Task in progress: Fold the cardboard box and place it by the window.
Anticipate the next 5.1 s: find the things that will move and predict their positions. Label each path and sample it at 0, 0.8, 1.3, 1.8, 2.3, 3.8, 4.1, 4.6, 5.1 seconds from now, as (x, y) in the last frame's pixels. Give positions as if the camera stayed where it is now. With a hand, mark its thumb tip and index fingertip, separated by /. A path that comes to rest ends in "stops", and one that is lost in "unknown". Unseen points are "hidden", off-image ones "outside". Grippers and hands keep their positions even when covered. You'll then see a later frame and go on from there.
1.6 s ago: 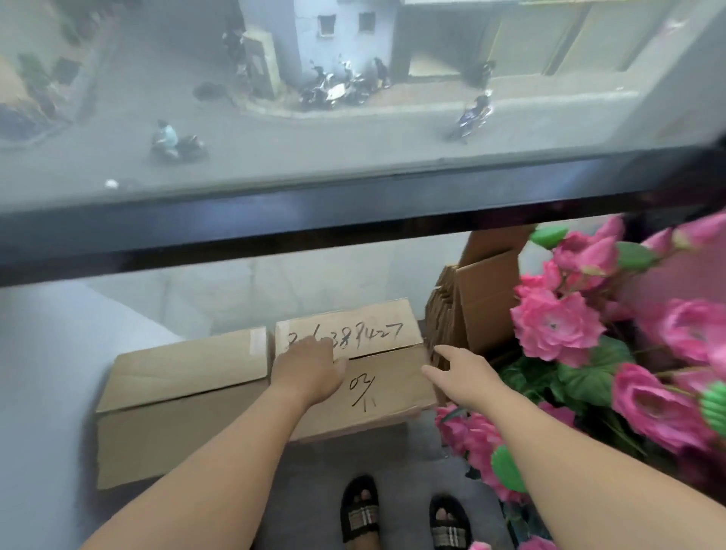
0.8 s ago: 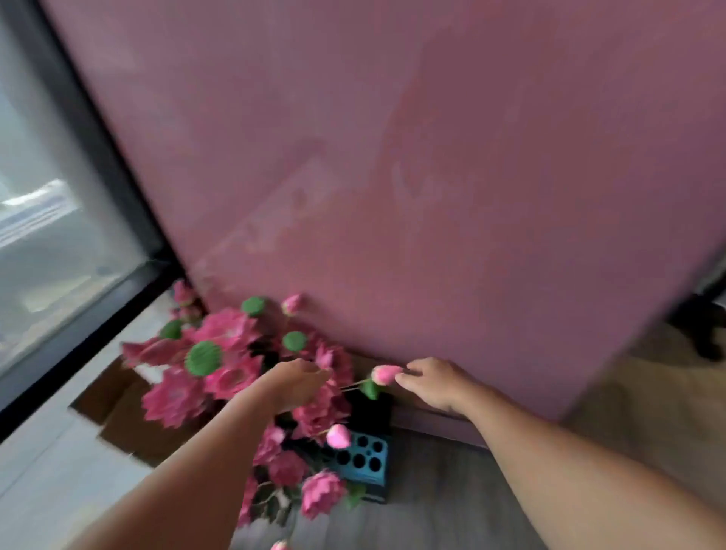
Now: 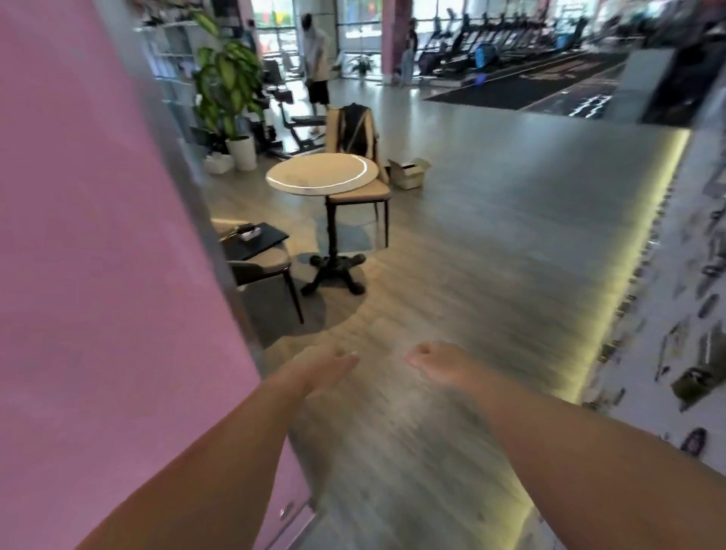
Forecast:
left hand: (359, 350)/(350, 361) (456, 199)/(445, 208) (470, 146)/(460, 156) (484, 122)/(475, 131) (477, 107)/(470, 115) (423, 97)/(420, 104) (413, 107)/(411, 113) (416, 145)/(418, 151) (414, 170)/(415, 173)
right hand: (403, 351)/(420, 372) (497, 199)/(499, 210) (501, 145)/(503, 156) (508, 123)/(510, 133) (497, 105)/(498, 113) (432, 93)/(432, 98) (418, 104)/(415, 108) (413, 141)/(407, 144) (410, 167)/(400, 166)

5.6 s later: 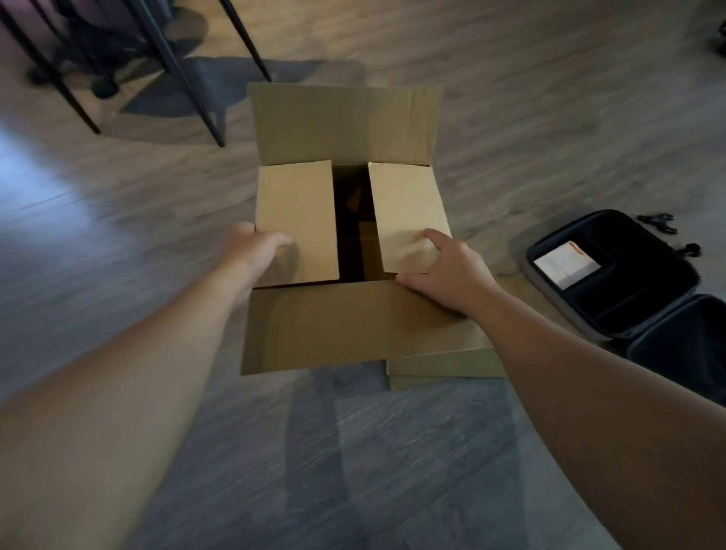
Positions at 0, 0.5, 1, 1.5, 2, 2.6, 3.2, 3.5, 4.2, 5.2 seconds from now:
brown PICO cardboard box: (352, 232) (263, 269) (270, 263) (253, 256) (250, 263) (241, 273) stops
flat cardboard sheets: (482, 346) (482, 346) (482, 346) (482, 346) (482, 346) (482, 346) (446, 320) (446, 323) (495, 288) (224, 239)
left hand: (287, 240)/(279, 243) (219, 288)/(205, 292) (246, 299)/(256, 291) (203, 294)/(189, 308) (181, 315)/(179, 326) (381, 271)/(372, 276) (396, 357)/(394, 362) (398, 351)/(398, 348) (414, 311)/(420, 292) (167, 301)/(167, 297)
right hand: (390, 275)/(418, 230) (300, 301)/(331, 260) (340, 252)/(360, 273) (359, 256)/(355, 245) (322, 281)/(335, 264) (425, 280)/(435, 261) (506, 342)/(506, 323) (506, 353)/(501, 343) (553, 301)/(571, 290) (308, 261)/(313, 238)

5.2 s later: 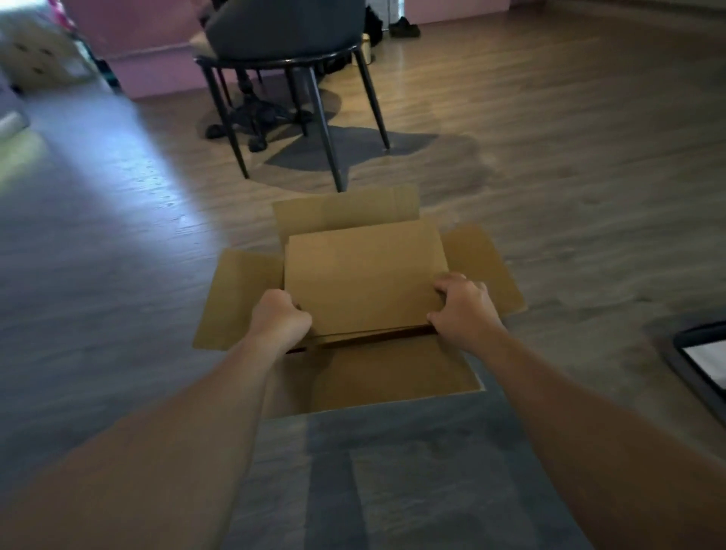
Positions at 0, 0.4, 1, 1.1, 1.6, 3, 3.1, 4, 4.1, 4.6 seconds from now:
brown PICO cardboard box: (365, 335) (357, 303) (358, 300) (358, 298) (356, 297) (483, 328) (496, 329) (538, 357) (537, 357) (473, 302)
flat cardboard sheets: (365, 280) (357, 317) (357, 317) (357, 317) (357, 317) hidden hidden hidden hidden hidden
left hand: (303, 326)/(305, 323) (295, 345)/(291, 337) (246, 341)/(223, 336) (243, 330)/(221, 327) (303, 311)/(299, 307) (407, 345)/(393, 331) (416, 346)/(403, 331) (468, 348)/(459, 288) (472, 342)/(462, 296) (411, 293)/(387, 255)
right hand: (432, 313)/(438, 292) (412, 328)/(422, 312) (470, 319)/(490, 327) (477, 313)/(491, 324) (422, 298)/(417, 285) (567, 338)/(586, 352) (578, 336)/(588, 330) (610, 370)/(618, 343) (608, 376)/(618, 351) (524, 295)/(538, 270)

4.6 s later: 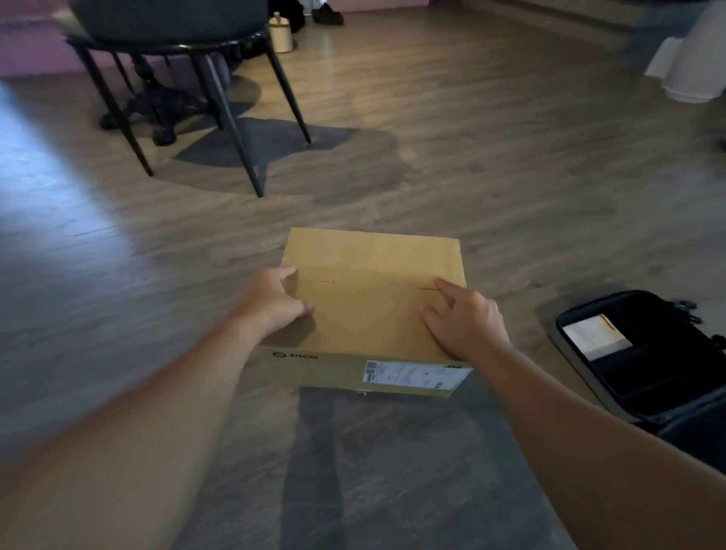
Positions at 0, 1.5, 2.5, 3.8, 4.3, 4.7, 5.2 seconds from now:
brown PICO cardboard box: (372, 306) hidden outside outside outside outside outside

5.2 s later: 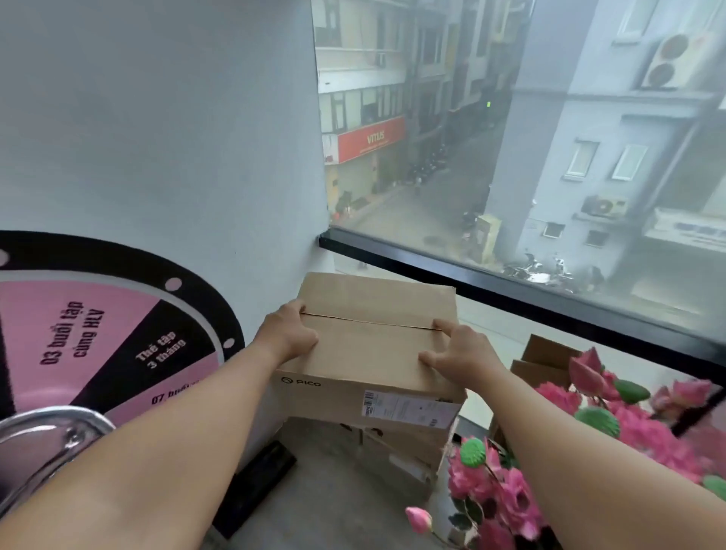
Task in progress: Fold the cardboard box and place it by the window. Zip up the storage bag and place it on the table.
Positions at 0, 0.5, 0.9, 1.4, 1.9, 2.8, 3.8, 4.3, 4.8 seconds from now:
brown PICO cardboard box: (372, 346) (342, 275) (335, 282) (336, 284) (335, 284) hidden hidden hidden hidden
left hand: (310, 331)/(308, 308) (306, 283)/(310, 270) (307, 294)/(312, 284) (315, 294)/(313, 293) (417, 301)/(415, 301) unknown
right hand: (416, 349)/(428, 318) (376, 308)/(386, 291) (360, 320)/(371, 305) (359, 320)/(374, 310) (457, 320)/(474, 331) unknown

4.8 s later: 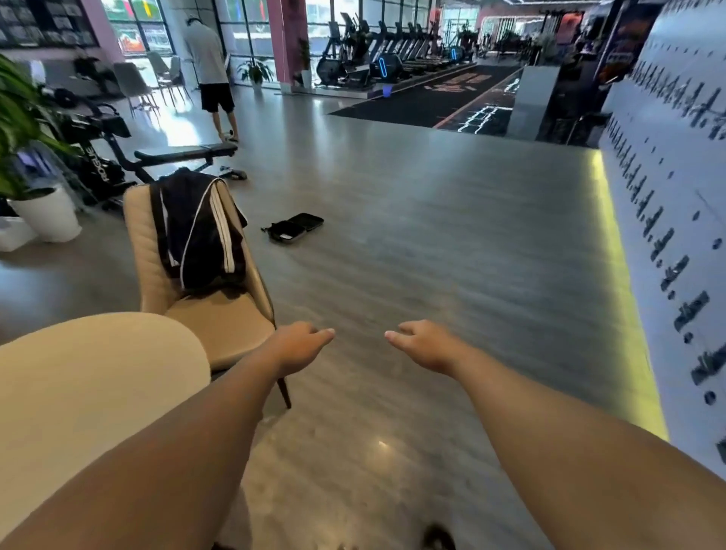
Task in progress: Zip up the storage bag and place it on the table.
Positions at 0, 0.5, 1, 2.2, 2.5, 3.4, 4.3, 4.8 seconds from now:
left hand: (334, 323)/(320, 331) (336, 220)/(326, 233) (299, 172)/(292, 183) (250, 143)/(248, 151) (251, 155)/(247, 158) (268, 222)/(267, 224) (280, 218)/(277, 219) (282, 222)/(279, 222)
right hand: (382, 329)/(397, 325) (363, 219)/(371, 225) (325, 170)/(332, 177) (266, 144)/(271, 151) (266, 155)/(272, 162) (274, 224)/(276, 225) (284, 219)/(283, 220) (285, 224)/(285, 224)

